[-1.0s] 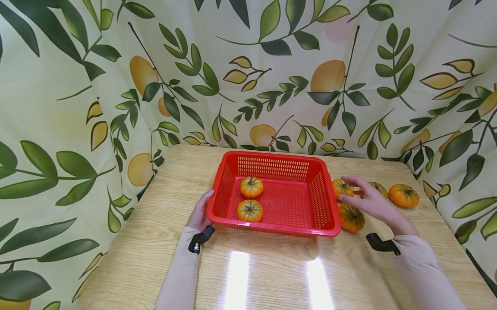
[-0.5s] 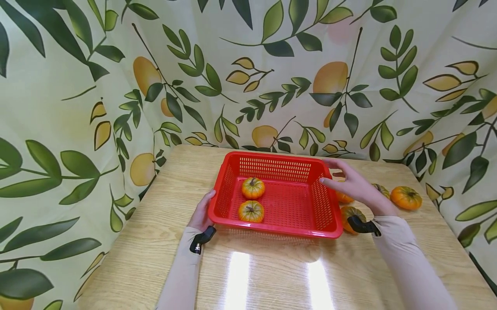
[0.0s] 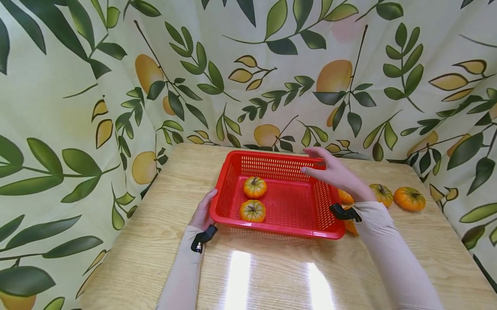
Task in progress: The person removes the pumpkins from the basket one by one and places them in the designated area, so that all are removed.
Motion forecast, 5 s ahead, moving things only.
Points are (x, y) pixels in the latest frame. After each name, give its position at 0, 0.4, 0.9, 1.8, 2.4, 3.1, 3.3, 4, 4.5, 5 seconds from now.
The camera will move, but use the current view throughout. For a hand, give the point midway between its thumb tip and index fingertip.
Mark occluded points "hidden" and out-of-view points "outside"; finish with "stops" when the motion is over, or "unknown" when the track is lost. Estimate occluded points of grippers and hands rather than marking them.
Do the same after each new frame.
right hand: (306, 160) (287, 152) (270, 151) (253, 166) (249, 183) (249, 188) stops

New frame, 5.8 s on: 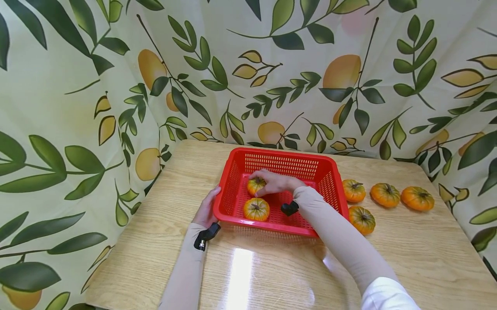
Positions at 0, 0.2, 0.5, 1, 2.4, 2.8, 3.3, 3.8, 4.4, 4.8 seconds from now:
small orange pumpkin: (258, 186) (258, 186) (258, 186) (258, 186) (279, 181) (282, 181) (287, 179) (293, 176) (303, 174) (311, 175)
right hand: (254, 188) (254, 189) (254, 188) (253, 188) (275, 183) (278, 183) (284, 181) (289, 177) (299, 175) (307, 176)

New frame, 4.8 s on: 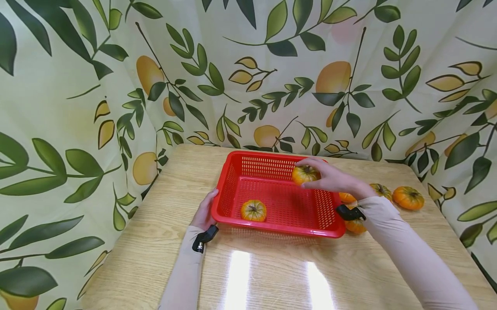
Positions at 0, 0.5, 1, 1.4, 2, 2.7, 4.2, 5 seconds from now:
small orange pumpkin: (306, 176) (321, 173) (331, 172) (340, 173) (354, 177) (362, 183) (366, 187) (379, 192)
right hand: (302, 177) (317, 174) (326, 171) (337, 171) (351, 176) (360, 181) (364, 187) (376, 191)

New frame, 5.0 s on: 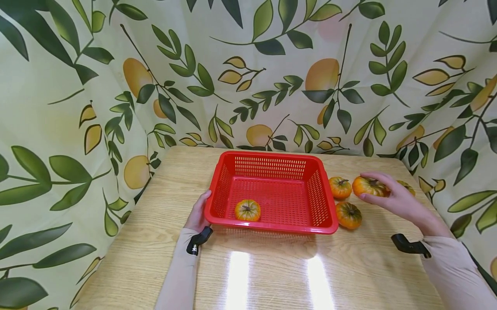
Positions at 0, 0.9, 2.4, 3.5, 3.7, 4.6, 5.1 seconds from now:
small orange pumpkin: (370, 188) (380, 196) (383, 212) (381, 215) (381, 215) (381, 215) (378, 218)
right hand: (366, 186) (378, 193) (381, 208) (386, 207) stops

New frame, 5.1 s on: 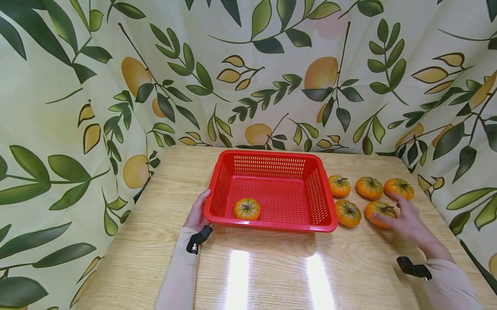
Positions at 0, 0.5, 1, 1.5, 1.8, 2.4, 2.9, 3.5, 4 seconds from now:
right hand: (388, 204) (389, 191) (374, 175) (344, 164) (332, 160) (301, 161) (278, 163) (254, 175) (242, 188)

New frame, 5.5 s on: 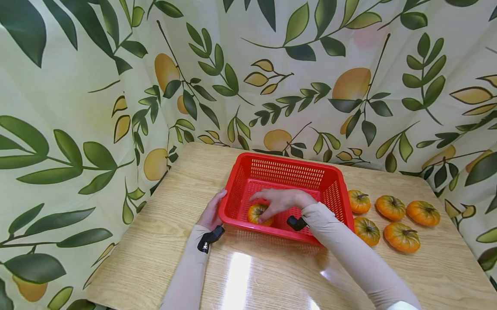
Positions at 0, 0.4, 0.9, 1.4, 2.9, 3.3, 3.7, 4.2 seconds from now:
small orange pumpkin: (260, 214) (260, 215) (260, 214) (260, 214) (259, 211) (262, 207) (265, 194) (275, 187)
right hand: (256, 214) (256, 215) (256, 216) (257, 216) (257, 213) (260, 208) (262, 194) (272, 186)

